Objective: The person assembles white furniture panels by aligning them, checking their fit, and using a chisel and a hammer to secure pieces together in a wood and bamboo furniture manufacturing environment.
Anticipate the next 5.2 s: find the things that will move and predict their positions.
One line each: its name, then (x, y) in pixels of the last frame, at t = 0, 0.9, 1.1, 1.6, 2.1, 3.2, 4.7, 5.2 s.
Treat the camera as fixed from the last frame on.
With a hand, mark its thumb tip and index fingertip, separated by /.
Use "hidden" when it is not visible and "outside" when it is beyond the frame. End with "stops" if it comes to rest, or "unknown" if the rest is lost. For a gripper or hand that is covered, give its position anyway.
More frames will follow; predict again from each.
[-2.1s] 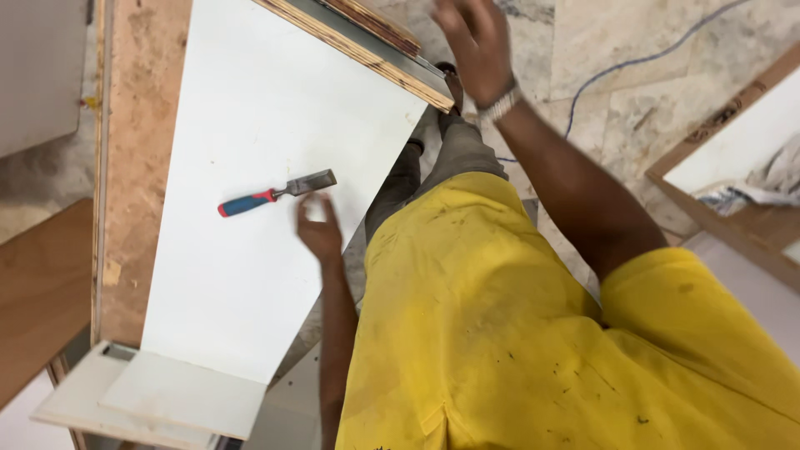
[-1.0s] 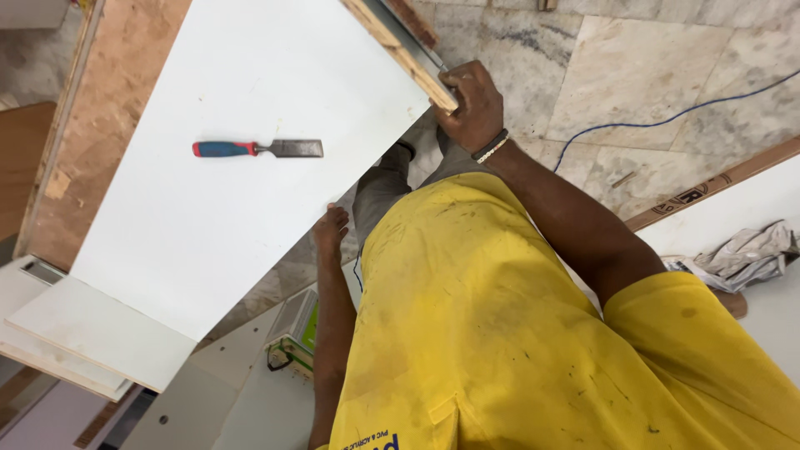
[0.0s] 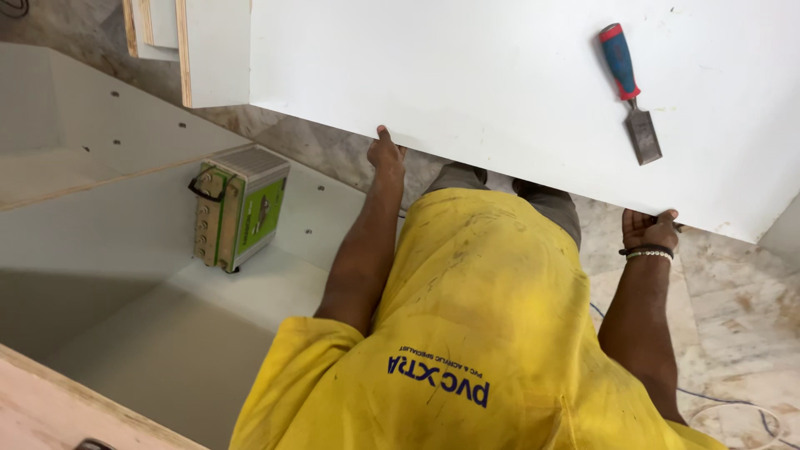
white laminated panel with upright ends: (512, 63) (526, 53) (533, 58) (533, 122) (499, 186) (497, 201) (544, 159) (580, 45)
chisel with blue and red handle: (630, 96) (638, 94) (641, 90) (610, 145) (577, 221) (580, 225) (619, 169) (675, 74)
left hand: (379, 127)/(388, 129) (378, 124)/(388, 124) (377, 119)/(383, 123) (368, 162)/(373, 164) (359, 205)/(372, 209) (366, 220)/(373, 218) (353, 174)/(375, 166) (377, 94)/(386, 88)
right hand: (682, 206)/(656, 191) (674, 209)/(649, 207) (673, 202)/(648, 201) (642, 240)/(617, 245) (614, 289)/(602, 299) (623, 295)/(604, 289) (668, 247)/(638, 233) (724, 176)/(691, 162)

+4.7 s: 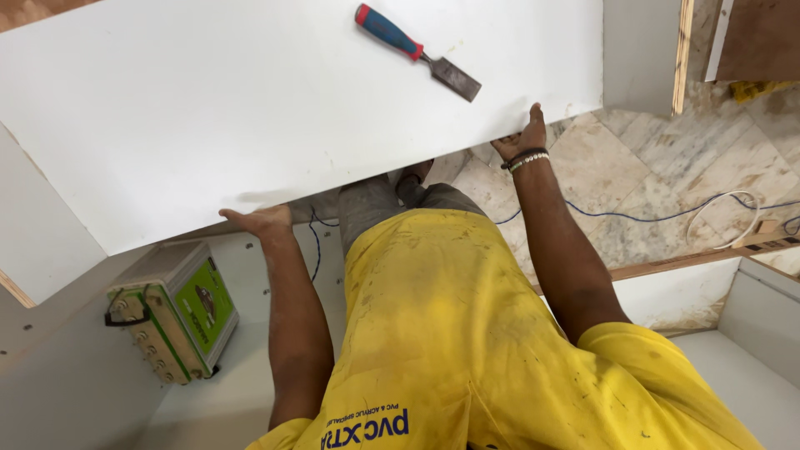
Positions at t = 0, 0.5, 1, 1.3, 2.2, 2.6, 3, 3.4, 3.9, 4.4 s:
white laminated panel with upright ends: (319, 81) outside outside outside outside outside outside outside outside outside
plywood cabinet box: (31, 10) (31, 10) (31, 10) (31, 10) (31, 10) (31, 10) (31, 10) (31, 10) (31, 10) outside
chisel with blue and red handle: (420, 54) outside outside outside outside outside outside outside outside outside
left hand: (219, 214)/(245, 194) (180, 125)/(198, 116) (211, 95)/(229, 114) (209, 94)/(227, 122) (365, 78)/(374, 80) (418, 56)/(418, 57) (526, 74)/(532, 77) outside outside outside
right hand: (539, 104)/(512, 108) (537, 11)/(507, 17) (498, 34)/(486, 52) (502, 48)/(490, 56) outside outside outside outside outside outside

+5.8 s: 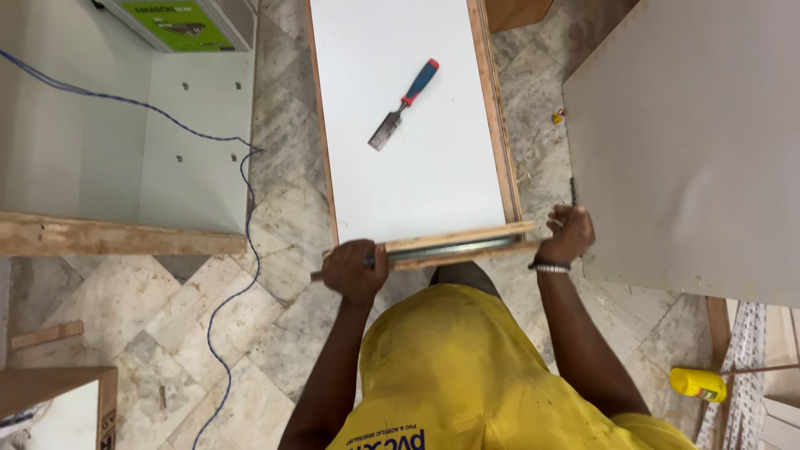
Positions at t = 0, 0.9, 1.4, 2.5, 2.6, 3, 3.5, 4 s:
white laminated panel with upright ends: (400, 81) outside outside outside outside outside outside outside
plywood cabinet box: (438, 256) (441, 47) outside outside outside outside outside outside
chisel with blue and red handle: (405, 104) outside outside outside outside outside outside outside
left hand: (378, 240)/(371, 245) outside outside outside outside outside outside outside
right hand: (584, 208)/(563, 212) outside outside outside outside outside outside outside

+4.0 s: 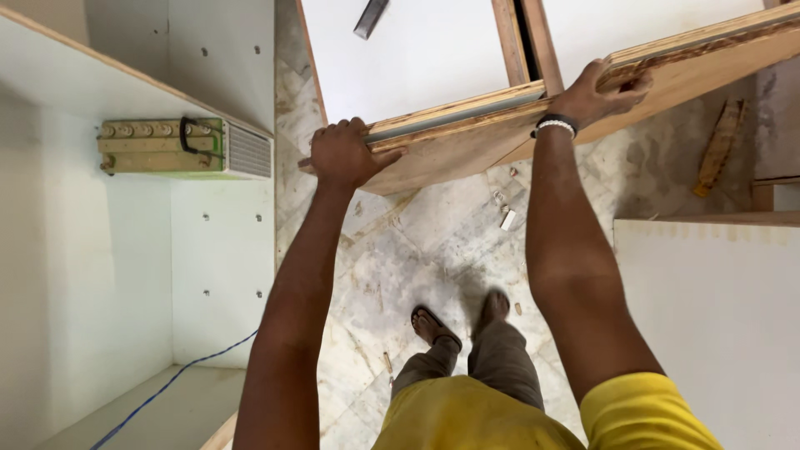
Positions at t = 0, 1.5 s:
white laminated panel with upright ends: (406, 31) outside
plywood cabinet box: (444, 148) (432, 136)
chisel with blue and red handle: (374, 10) outside
left hand: (403, 156)/(362, 136) (375, 175)/(376, 123)
right hand: (603, 62)/(654, 80) (556, 98)/(605, 125)

